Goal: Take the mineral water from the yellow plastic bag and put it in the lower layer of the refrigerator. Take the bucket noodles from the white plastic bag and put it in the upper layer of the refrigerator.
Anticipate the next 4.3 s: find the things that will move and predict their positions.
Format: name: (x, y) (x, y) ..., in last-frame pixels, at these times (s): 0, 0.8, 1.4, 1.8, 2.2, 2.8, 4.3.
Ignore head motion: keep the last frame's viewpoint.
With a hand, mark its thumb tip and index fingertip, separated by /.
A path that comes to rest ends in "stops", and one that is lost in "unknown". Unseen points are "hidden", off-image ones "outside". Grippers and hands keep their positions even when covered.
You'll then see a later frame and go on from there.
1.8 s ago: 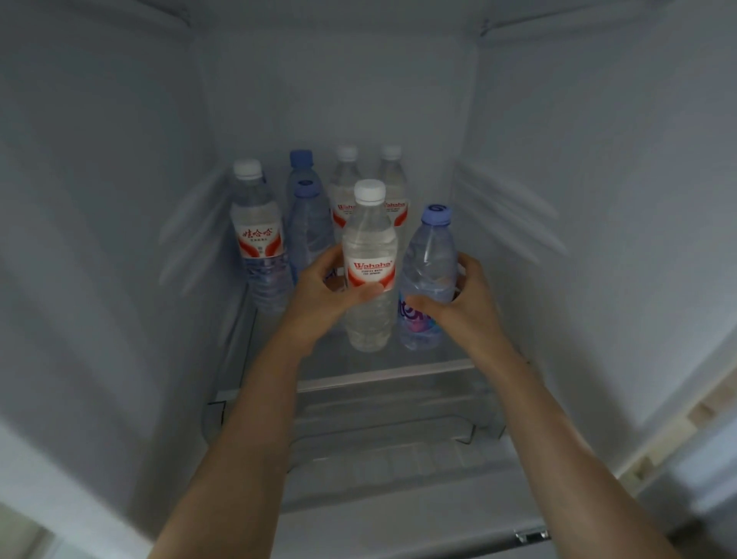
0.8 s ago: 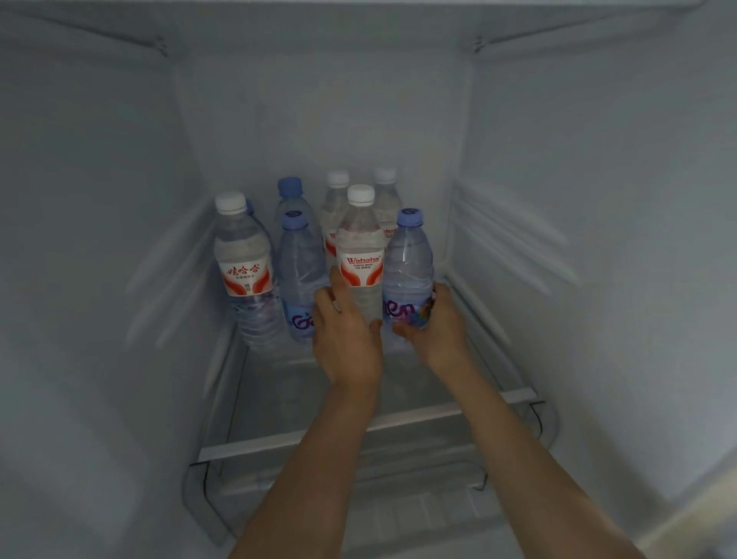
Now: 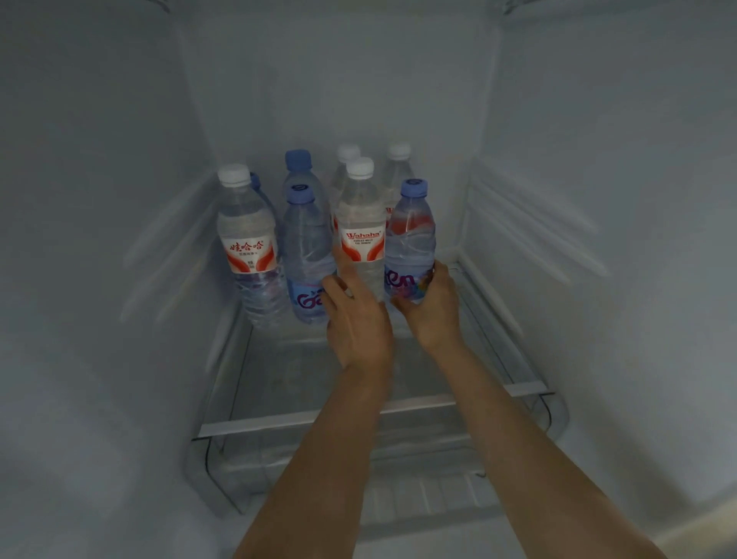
white-capped water bottle with red label: (362, 235) (327, 300) hidden hidden hidden hidden hidden
blue-capped Ganten water bottle: (410, 246) (384, 321) hidden hidden hidden hidden hidden
left hand: (382, 308)/(332, 254) outside/(389, 526) outside unknown
right hand: (384, 300)/(416, 269) outside/(495, 534) unknown

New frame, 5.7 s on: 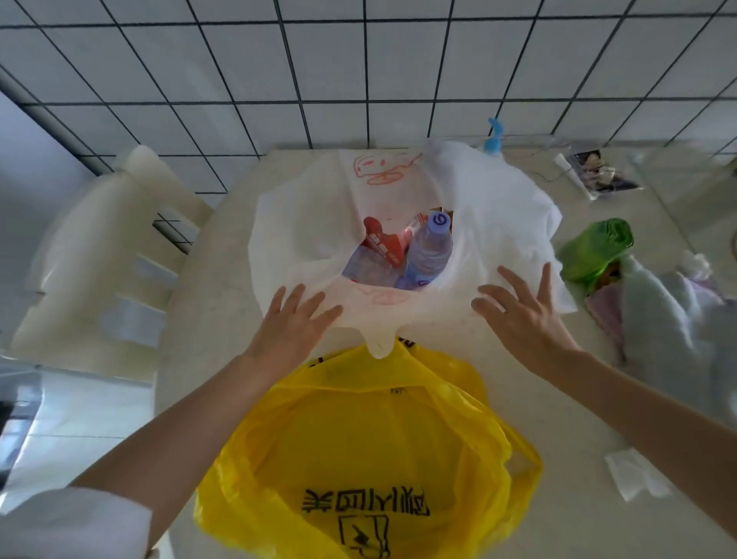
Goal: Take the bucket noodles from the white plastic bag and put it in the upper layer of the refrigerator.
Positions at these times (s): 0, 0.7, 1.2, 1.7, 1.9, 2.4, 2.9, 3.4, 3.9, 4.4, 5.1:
white plastic bag: (403, 242) (406, 246) (403, 230) (398, 235) (394, 238) (388, 233) stops
red instant noodle bucket: (389, 241) (389, 241) (389, 241) (389, 241) (389, 241) (389, 241) (389, 241) (396, 222) (383, 216) (331, 180) (202, 469)
purple instant noodle bucket: (422, 178) (422, 178) (422, 178) (422, 178) (422, 178) (422, 178) (422, 178) (413, 175) (420, 175) (416, 119) (287, 322)
left hand: (289, 343)/(319, 317) (308, 281)/(311, 224) (275, 221)/(293, 164) (281, 201)/(302, 163) (281, 219)/(296, 184) (282, 247)/(284, 215) (361, 226)/(373, 193) (387, 236)/(403, 193) (373, 237)/(384, 186) (341, 216)/(297, 143) (157, 523)/(146, 480)
right hand: (497, 311)/(483, 300) (474, 235)/(451, 200) (495, 169)/(456, 140) (482, 165)/(448, 130) (487, 185)/(456, 136) (506, 204)/(491, 168) (428, 161)/(433, 143) (405, 179)/(424, 145) (412, 186)/(422, 142) (420, 107)/(452, 63) (310, 294)/(322, 289)

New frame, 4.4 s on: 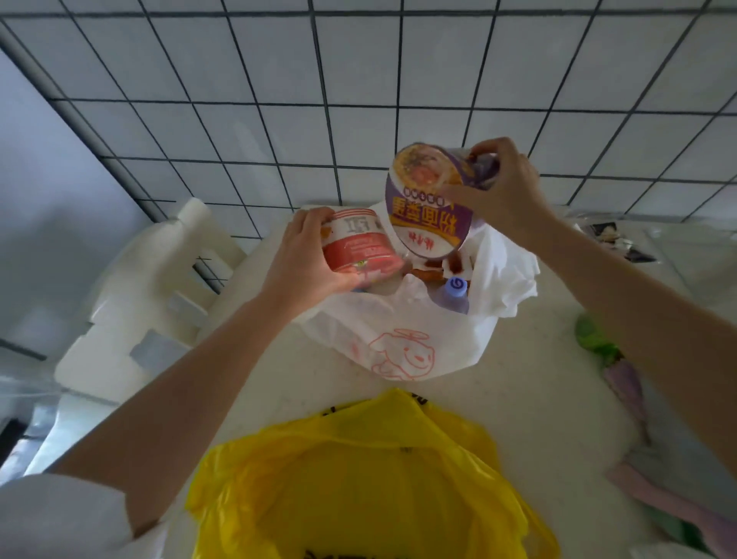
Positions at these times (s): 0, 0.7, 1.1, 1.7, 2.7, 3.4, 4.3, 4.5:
red instant noodle bucket: (358, 244) (240, 463) outside outside outside outside outside outside
purple instant noodle bucket: (438, 199) (315, 363) outside outside outside outside outside outside
left hand: (365, 277)/(331, 212) outside/(157, 522) outside unknown
right hand: (442, 190)/(472, 155) (332, 351)/(343, 347) outside/(230, 544) outside outside outside outside outside

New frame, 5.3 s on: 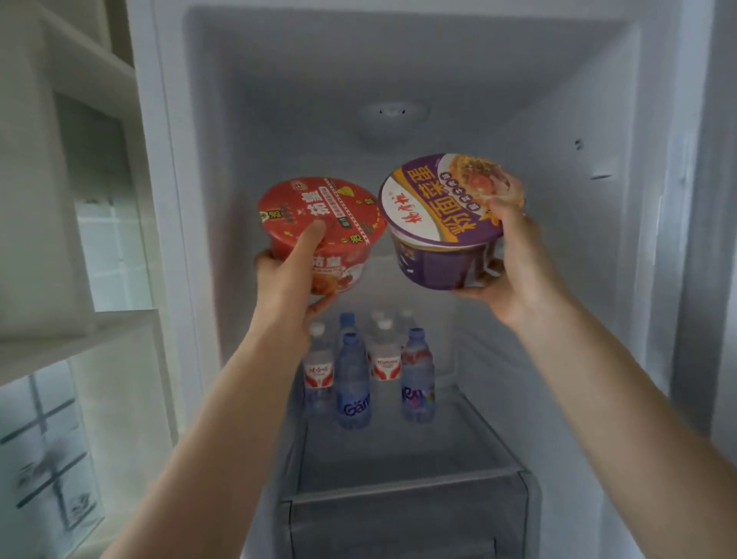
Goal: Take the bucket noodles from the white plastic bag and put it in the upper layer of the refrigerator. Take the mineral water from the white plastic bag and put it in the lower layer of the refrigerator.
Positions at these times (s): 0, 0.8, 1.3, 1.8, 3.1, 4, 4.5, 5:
red instant noodle bucket: (322, 231) (323, 226) (324, 229) (327, 230) (299, 233) hidden hidden hidden
purple instant noodle bucket: (449, 219) (419, 220) (401, 220) (385, 221) (375, 225) hidden hidden hidden
left hand: (322, 223)/(299, 239) (340, 226)/(266, 201) (344, 224)/(323, 199) (335, 231)/(321, 215) (360, 245)/(362, 230) unknown
right hand: (484, 199)/(476, 205) (412, 170)/(427, 194) (393, 216)/(417, 178) (380, 214)/(391, 197) (434, 244)/(445, 224) unknown

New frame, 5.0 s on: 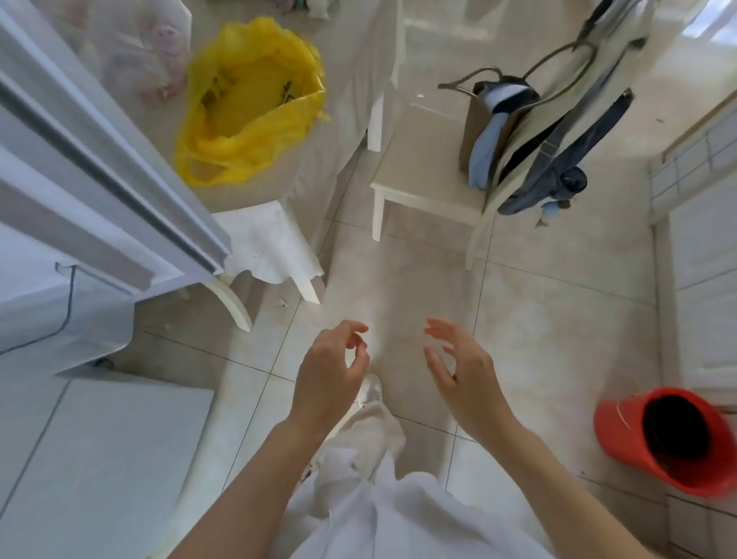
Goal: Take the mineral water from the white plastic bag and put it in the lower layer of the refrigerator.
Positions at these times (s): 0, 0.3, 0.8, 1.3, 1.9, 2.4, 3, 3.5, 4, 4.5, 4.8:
white plastic bag: (127, 46) (127, 46) (127, 46) (127, 46) (127, 46) (127, 46) (109, 35) (113, 18) stops
left hand: (360, 345)/(368, 331) (354, 239)/(360, 228) (339, 146)/(340, 138) (297, 100)/(293, 96) (174, 52)/(173, 48) outside (152, 44)/(155, 53) (128, 33)/(131, 39) (143, 56)/(141, 49) (146, 58)/(148, 56) (125, 22)/(106, 12)
right hand: (428, 348)/(428, 322) (412, 236)/(411, 217) (393, 115)/(386, 103) (334, 47)/(323, 39) outside outside (180, 9)/(180, 9) outside (149, 10)/outside (148, 10)/outside outside

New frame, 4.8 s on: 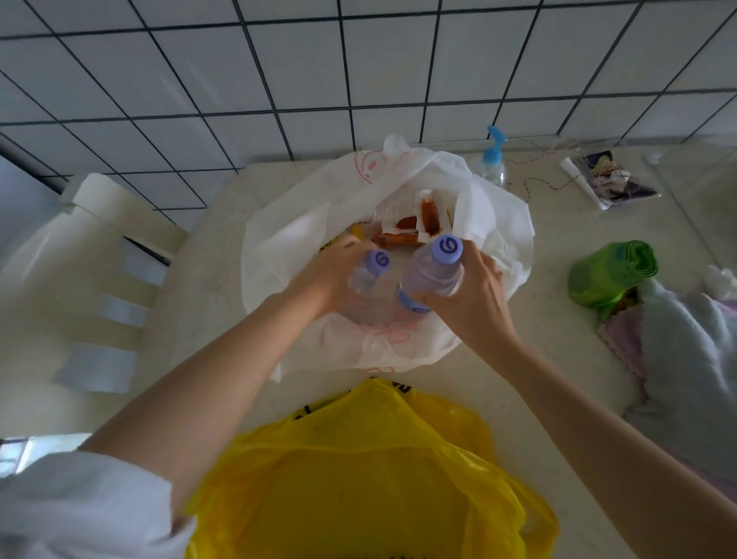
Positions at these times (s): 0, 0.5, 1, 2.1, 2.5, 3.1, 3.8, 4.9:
blue-capped Ganten water bottle: (359, 274) (299, 437) outside hidden hidden hidden hidden hidden
blue-capped Ganten water bottle: (431, 275) (447, 377) outside hidden hidden hidden hidden hidden
left hand: (366, 292)/(374, 255) (341, 339)/(297, 296) outside unknown
right hand: (414, 290)/(440, 245) (412, 364)/(457, 293) outside/(308, 479) unknown

